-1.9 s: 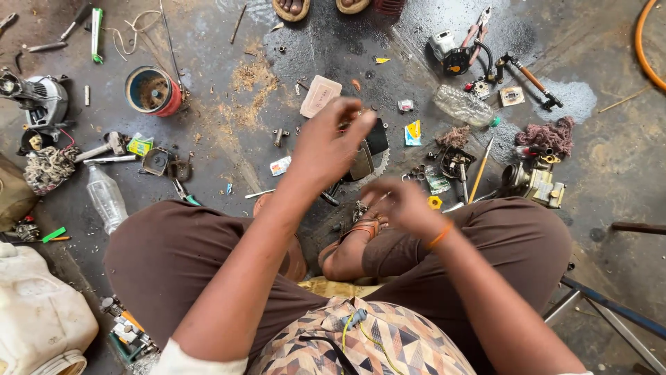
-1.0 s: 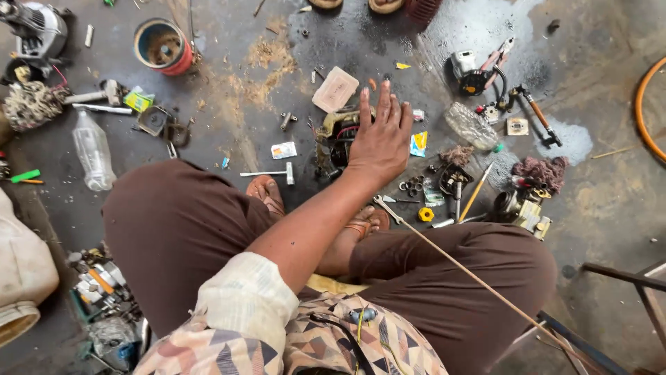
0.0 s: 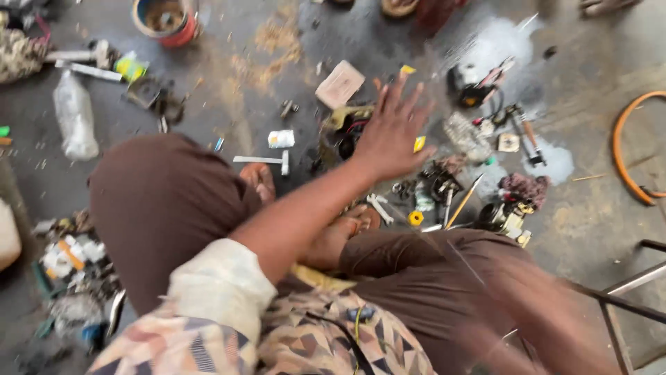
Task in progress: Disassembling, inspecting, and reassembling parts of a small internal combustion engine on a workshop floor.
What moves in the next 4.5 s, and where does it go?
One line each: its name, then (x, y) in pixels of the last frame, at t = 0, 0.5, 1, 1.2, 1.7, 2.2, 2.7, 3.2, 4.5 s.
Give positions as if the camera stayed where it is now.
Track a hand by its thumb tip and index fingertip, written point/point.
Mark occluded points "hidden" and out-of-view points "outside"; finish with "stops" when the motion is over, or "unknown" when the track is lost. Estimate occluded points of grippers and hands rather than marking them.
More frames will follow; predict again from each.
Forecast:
small engine with red wire: (352, 133) (364, 131) (360, 132) (361, 128) (376, 127) stops
starter pull cord with black handle: (473, 273) hidden hidden hidden hidden (357, 183) stops
left hand: (424, 143)/(423, 97) (350, 175)/(350, 156) (346, 180)/(344, 165) (346, 171)/(338, 159) (340, 154)/(341, 152) (337, 143)/(333, 143) (329, 145)/(331, 125) (343, 169)/(346, 128) (336, 164)/(340, 139)
right hand: (387, 274)/(379, 233) (374, 210)/(374, 193) (372, 209)/(370, 192) (374, 189)/(380, 163) (371, 168)/(379, 125) (371, 169)/(390, 121) (366, 170)/(385, 122) stops

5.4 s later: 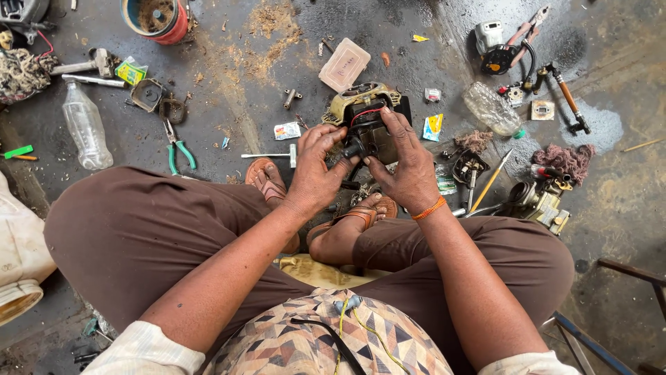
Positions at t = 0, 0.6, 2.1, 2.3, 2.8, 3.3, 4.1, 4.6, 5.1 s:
small brown rag: (473, 141) (473, 141) (473, 141) (473, 141) (473, 141) (469, 132) (282, 143) (260, 112) (292, 113)
left hand: (355, 162)/(345, 132) (328, 156)/(340, 125) (332, 127)/(337, 111) (333, 129)/(340, 114) (335, 128)/(341, 112) (322, 115)/(327, 108) (316, 103)/(326, 105) (321, 138)/(300, 109) (332, 145)/(335, 130)
right hand: (369, 163)/(385, 109) (405, 141)/(439, 93) (344, 225)/(350, 211) (345, 220)/(354, 213) (408, 192)/(412, 189) (463, 138)/(471, 141) (338, 177)/(343, 107) (399, 117)/(408, 84) (399, 117)/(398, 93)

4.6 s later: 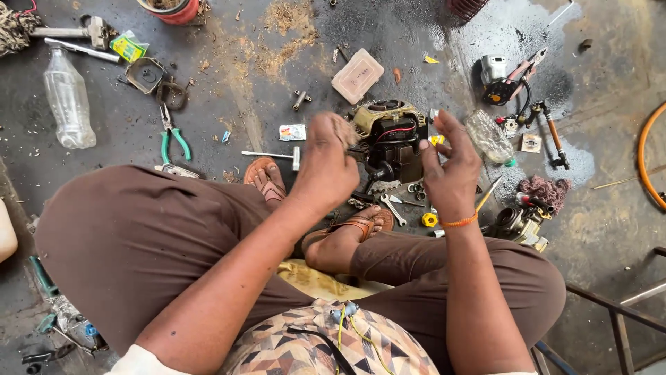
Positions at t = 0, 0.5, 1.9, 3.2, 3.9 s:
small brown rag: (344, 131) (375, 137) (432, 130) (370, 137) (349, 150)
left hand: (347, 151)/(332, 120) (355, 159)/(360, 145) (388, 145)/(401, 129) (350, 137)/(346, 121) (330, 139)/(335, 134)
right hand: (426, 142)/(440, 112) (423, 141)/(425, 118) (422, 137)/(419, 121) (419, 137)/(413, 128) (418, 139)/(412, 130)

